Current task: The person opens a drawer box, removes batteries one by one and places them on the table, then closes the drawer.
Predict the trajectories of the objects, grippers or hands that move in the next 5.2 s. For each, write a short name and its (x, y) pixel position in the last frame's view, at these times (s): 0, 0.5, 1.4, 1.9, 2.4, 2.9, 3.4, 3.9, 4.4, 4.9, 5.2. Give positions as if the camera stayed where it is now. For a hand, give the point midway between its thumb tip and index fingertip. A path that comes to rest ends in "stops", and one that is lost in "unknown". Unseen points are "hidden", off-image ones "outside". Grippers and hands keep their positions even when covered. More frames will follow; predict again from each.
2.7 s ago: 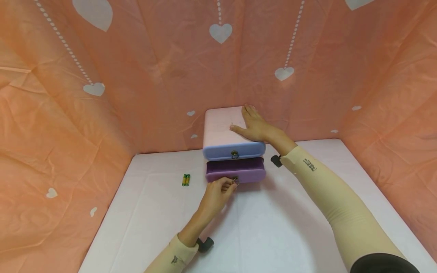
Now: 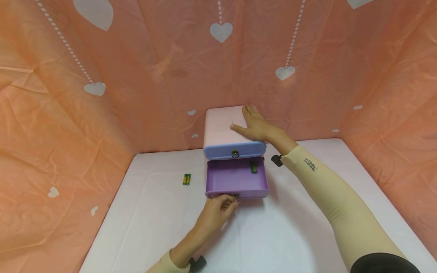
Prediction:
left hand: (234, 205) (234, 209) (235, 215) (237, 218) (237, 218) (236, 219) (234, 220) (236, 218) (238, 201) (244, 188) (246, 183)

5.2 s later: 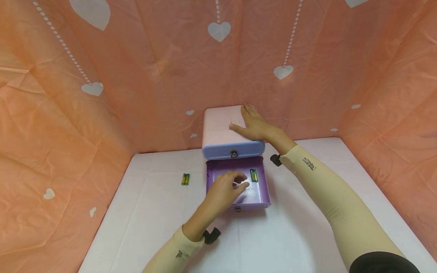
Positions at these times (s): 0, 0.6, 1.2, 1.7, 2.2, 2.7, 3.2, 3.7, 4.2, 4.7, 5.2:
green and gold battery: (252, 176) (252, 176) (252, 176) (252, 176) (253, 176) (253, 176) (251, 176) (248, 178) (243, 181) (235, 185) (221, 184)
left hand: (245, 182) (249, 179) (250, 176) (250, 175) (250, 175) (250, 175) (249, 177) (246, 180) (242, 183) (233, 186) (219, 185)

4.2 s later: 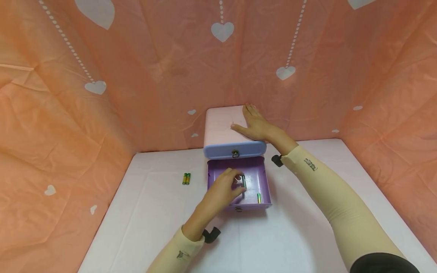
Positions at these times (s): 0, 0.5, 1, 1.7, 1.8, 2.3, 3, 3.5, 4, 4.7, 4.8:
green and gold battery: (244, 181) (236, 184) (222, 183) (205, 181) (202, 182) (192, 187) (186, 192) stops
left hand: (243, 183) (234, 186) (220, 184) (202, 183) (199, 183) (189, 188) (184, 194) (183, 197) stops

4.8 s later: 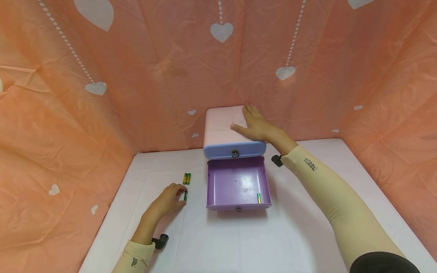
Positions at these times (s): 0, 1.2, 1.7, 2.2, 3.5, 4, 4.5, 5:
left hand: (183, 198) (192, 190) (213, 188) (236, 189) (256, 196) stops

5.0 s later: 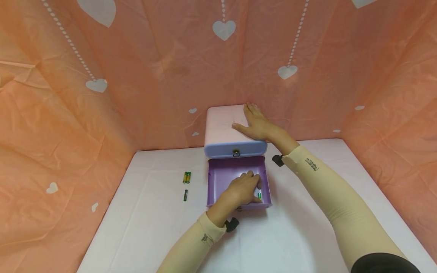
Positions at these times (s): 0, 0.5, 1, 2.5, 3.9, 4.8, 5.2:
green and gold battery: (260, 197) (260, 193) (261, 190) (263, 191) (261, 189) (244, 182) (229, 181)
left hand: (258, 197) (258, 197) (259, 193) (261, 193) (259, 191) (242, 185) (226, 184)

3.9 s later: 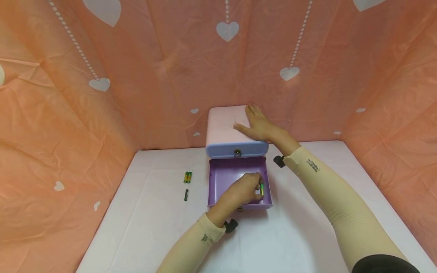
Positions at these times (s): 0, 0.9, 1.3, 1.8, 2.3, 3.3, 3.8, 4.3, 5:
green and gold battery: (262, 190) (245, 183) (230, 181) (209, 180) (193, 183) (183, 194) stops
left hand: (260, 191) (243, 186) (227, 184) (206, 183) (190, 185) (180, 195) stops

